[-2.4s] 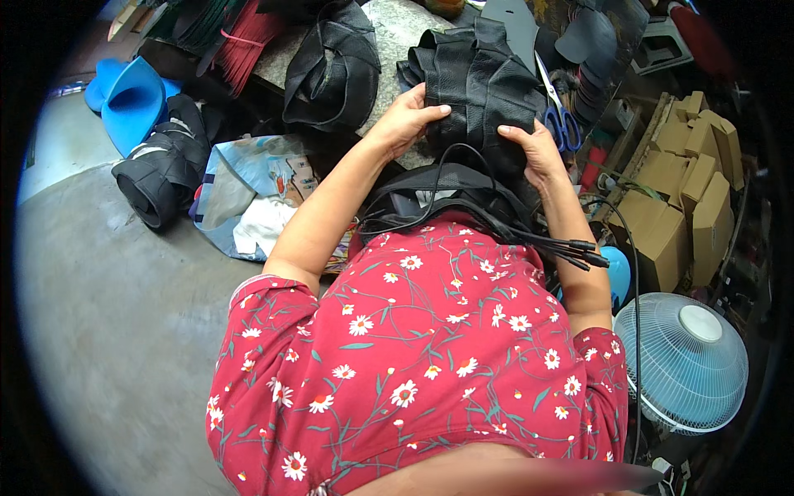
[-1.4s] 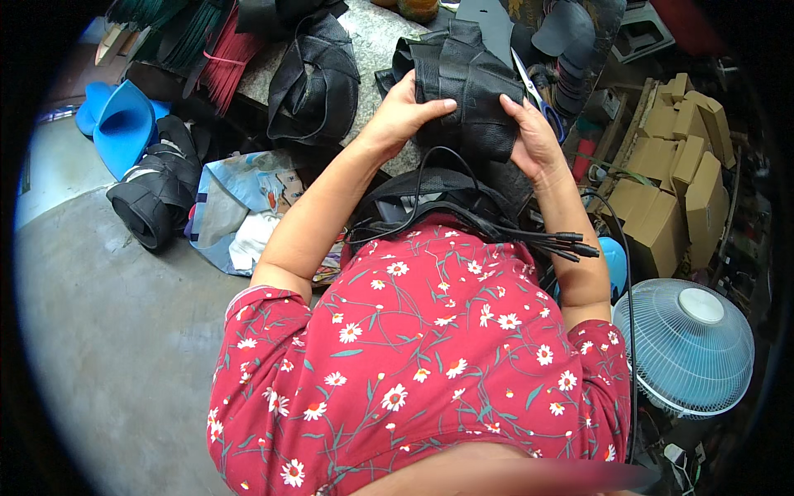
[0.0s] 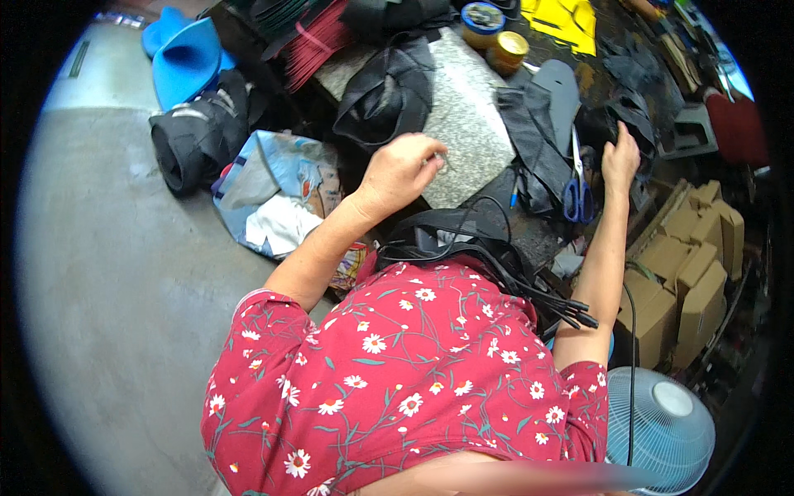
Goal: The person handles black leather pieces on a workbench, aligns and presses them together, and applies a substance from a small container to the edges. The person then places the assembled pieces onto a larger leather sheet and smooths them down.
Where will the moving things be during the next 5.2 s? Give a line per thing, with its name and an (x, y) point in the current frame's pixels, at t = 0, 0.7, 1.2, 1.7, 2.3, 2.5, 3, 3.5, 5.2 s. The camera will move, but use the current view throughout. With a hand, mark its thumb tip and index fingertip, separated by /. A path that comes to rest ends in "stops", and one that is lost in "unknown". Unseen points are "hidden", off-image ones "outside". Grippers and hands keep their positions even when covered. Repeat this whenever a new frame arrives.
thick bundle of black leather strips: (620, 120) (628, 137) stops
looped black leather strips: (387, 93) (387, 93) (387, 93) (387, 93) (448, 144) (482, 142) (512, 148) (496, 136) (537, 160)
wide black leather strip: (382, 87) (443, 95) (523, 149) (524, 145) (507, 143) (558, 132) (546, 157) stops
blue-handled scissors: (577, 186) (577, 186) (577, 186) (577, 186) (577, 186) (577, 186) (575, 187) (575, 191) (585, 148)
left hand: (439, 160)/(441, 148) (499, 160)/(513, 143) (491, 124)/(498, 137) (466, 150)/(473, 125) (467, 156)/(484, 137) (485, 124)/(490, 116) (487, 125)/(495, 115) (489, 122)/(499, 109) (509, 126)/(499, 143)
right hand: (608, 138)/(619, 118) (517, 169)/(526, 120) (540, 164)/(536, 150) (534, 174)/(532, 156) (523, 177)/(515, 144) (581, 143)/(575, 124) (572, 214)/(587, 206) (565, 221)/(580, 203) (543, 167)/(537, 155)

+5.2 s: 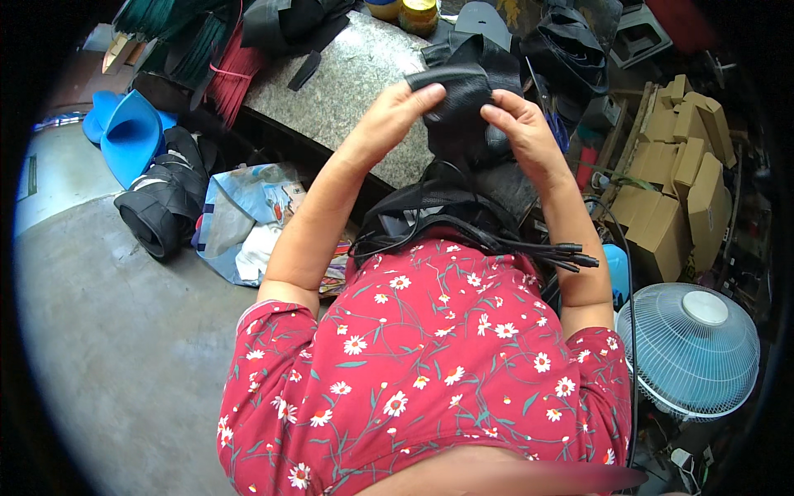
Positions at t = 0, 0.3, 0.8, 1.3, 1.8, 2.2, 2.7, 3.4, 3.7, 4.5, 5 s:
looped black leather strips: (453, 102) (359, 46) (405, 94) (343, 63) (396, 84) (425, 79) (380, 64) (379, 83) (423, 86) (445, 47) (538, 65)
wide black leather strip: (496, 72) (481, 96) (449, 85) hidden hidden hidden hidden hidden hidden hidden hidden
black leather strip: hidden hidden hidden (480, 89) (493, 68) (481, 72) hidden hidden hidden hidden hidden
black leather strip: hidden hidden hidden hidden hidden hidden (488, 96) (498, 89) (508, 77) hidden hidden
left hand: (433, 80)/(434, 101) (342, 37)/(338, 8) (374, 61)/(421, 67) (299, 42)/(325, 31) (383, 60)/(395, 68) (454, 65)/(458, 64) (356, 30)/(369, 30) (371, 59)/(380, 53) (422, 52)/(431, 63) (466, 35)/(475, 58) (421, 131)/(420, 94)
right hand: (489, 109)/(478, 100) (506, 104)/(528, 106) (472, 78)/(464, 51) (521, 117)/(525, 94) (523, 70)/(517, 66) (499, 83)/(500, 32) (517, 84)/(522, 70) (521, 86)/(519, 70) (538, 64)/(527, 30) (474, 80)/(464, 49) (569, 79)/(577, 54)

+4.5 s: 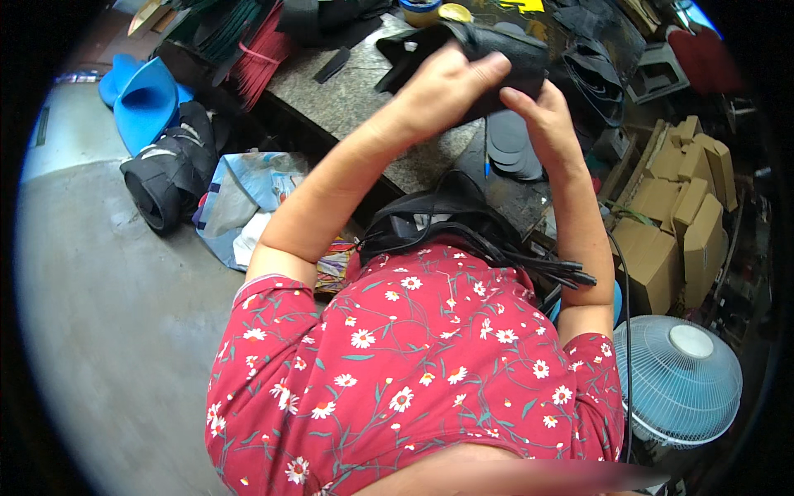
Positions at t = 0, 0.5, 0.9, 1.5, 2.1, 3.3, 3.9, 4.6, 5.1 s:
looped black leather strips: (478, 62) (563, 93) (573, 93) (586, 79) (557, 111) (594, 76) stops
pen with blue cap: (486, 151) (486, 151) (486, 151) (486, 151) (486, 151) (486, 151) (486, 156) (508, 106) (474, 68)
left hand: (504, 55)/(507, 77) (438, 140)/(441, 105) (391, 125)/(371, 96) (356, 132)/(332, 116) (436, 78)/(458, 89) (426, 125)/(426, 109) (427, 131)/(431, 118) (403, 110)/(401, 100) (403, 109)/(399, 99)
right hand: (501, 97)/(494, 67) (588, 109)/(598, 86) (599, 111)/(610, 92) (618, 89)/(637, 78) (594, 118)/(598, 86) (609, 109)/(631, 95) (489, 192)/(498, 178) (508, 139)/(512, 141) (487, 84)/(489, 77)

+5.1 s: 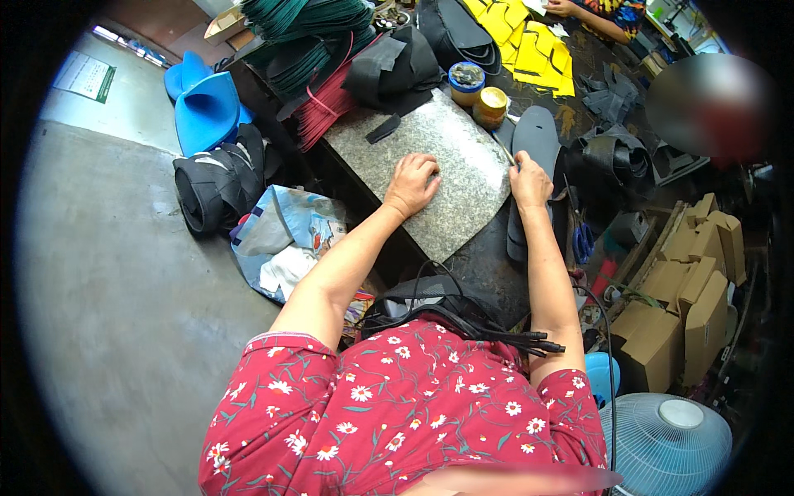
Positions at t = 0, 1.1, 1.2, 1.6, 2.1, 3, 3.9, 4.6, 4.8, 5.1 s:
large black leather sheet: (392, 72) (392, 72) (392, 72) (392, 72) (406, 59) (467, 122) (511, 200) (603, 238) (608, 250) (637, 267)
small flat black strip: (383, 129) (383, 129) (383, 129) (383, 129) (383, 129) (383, 129) (383, 129) (398, 130) (396, 123) (513, 179)
stack of oval black leather pieces: hidden hidden hidden hidden hidden hidden (405, 48) (446, 158) stops
left hand: (437, 180)/(435, 170) (436, 179)/(433, 169) (435, 179)/(433, 169) (443, 117)/(445, 100) (383, 70)/(376, 58) (465, 209)/(483, 190) (424, 70)/(425, 58) (393, 142)/(394, 124) (400, 125)/(398, 115) (505, 176)/(518, 170)
right hand: (515, 166)/(517, 159) (467, 207)/(466, 180) (461, 212)/(462, 183) (467, 219)/(469, 188) (471, 216)/(473, 186) (491, 168)/(520, 137) (568, 273)/(567, 257) (622, 318)/(627, 312) (623, 324)/(634, 317) (637, 328)/(650, 318)

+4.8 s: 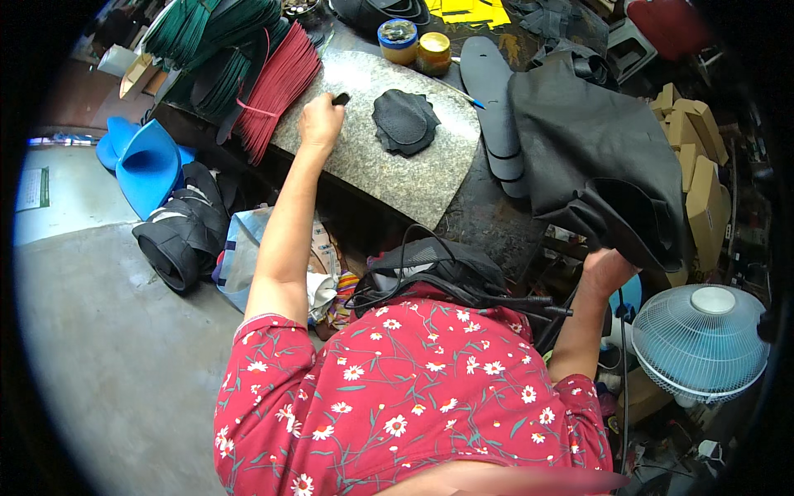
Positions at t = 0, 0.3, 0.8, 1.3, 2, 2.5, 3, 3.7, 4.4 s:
large black leather sheet: (598, 161) (633, 170) (623, 145) (355, 124) (301, 103) (304, 109) (310, 126) stops
small flat black strip: (340, 100) (484, 117) (489, 130) stops
stack of oval black leather pieces: (404, 122) (404, 122) (404, 122) (408, 121) (412, 120) (438, 128) (440, 127) (440, 143) (430, 136)
stack of dark oval leather pieces: hidden hidden hidden hidden hidden hidden hidden (392, 152) (389, 174)
left hand: (343, 103)/(338, 94) (468, 118)/(479, 109) (474, 105)/(473, 102) (298, 88)/(318, 68) (261, 81)/(243, 74) (330, 85)/(295, 56) (429, 149)/(439, 136) (385, 151)/(383, 145) (383, 170)/(382, 157)
right hand: (635, 230)/(642, 220) (652, 230)/(660, 217) (638, 226)/(660, 199) (394, 120)/(364, 84) (424, 130)/(414, 99) (455, 149)/(457, 117) (460, 147)/(469, 121) (451, 175)/(467, 155) (422, 174)/(437, 161)

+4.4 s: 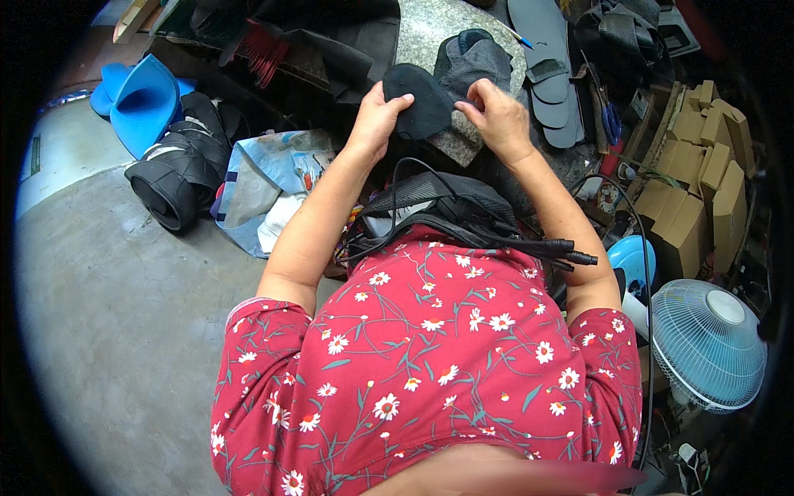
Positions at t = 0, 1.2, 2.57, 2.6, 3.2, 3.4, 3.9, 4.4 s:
left hand: (412, 96)/(411, 83) (420, 86)/(427, 79) stops
right hand: (456, 105)/(474, 94) (448, 113)/(460, 115) (504, 60)/(504, 47) (511, 54)/(511, 44) (486, 96)/(479, 80) (483, 96)/(485, 85) (502, 69)/(507, 63) (444, 99)/(449, 91)

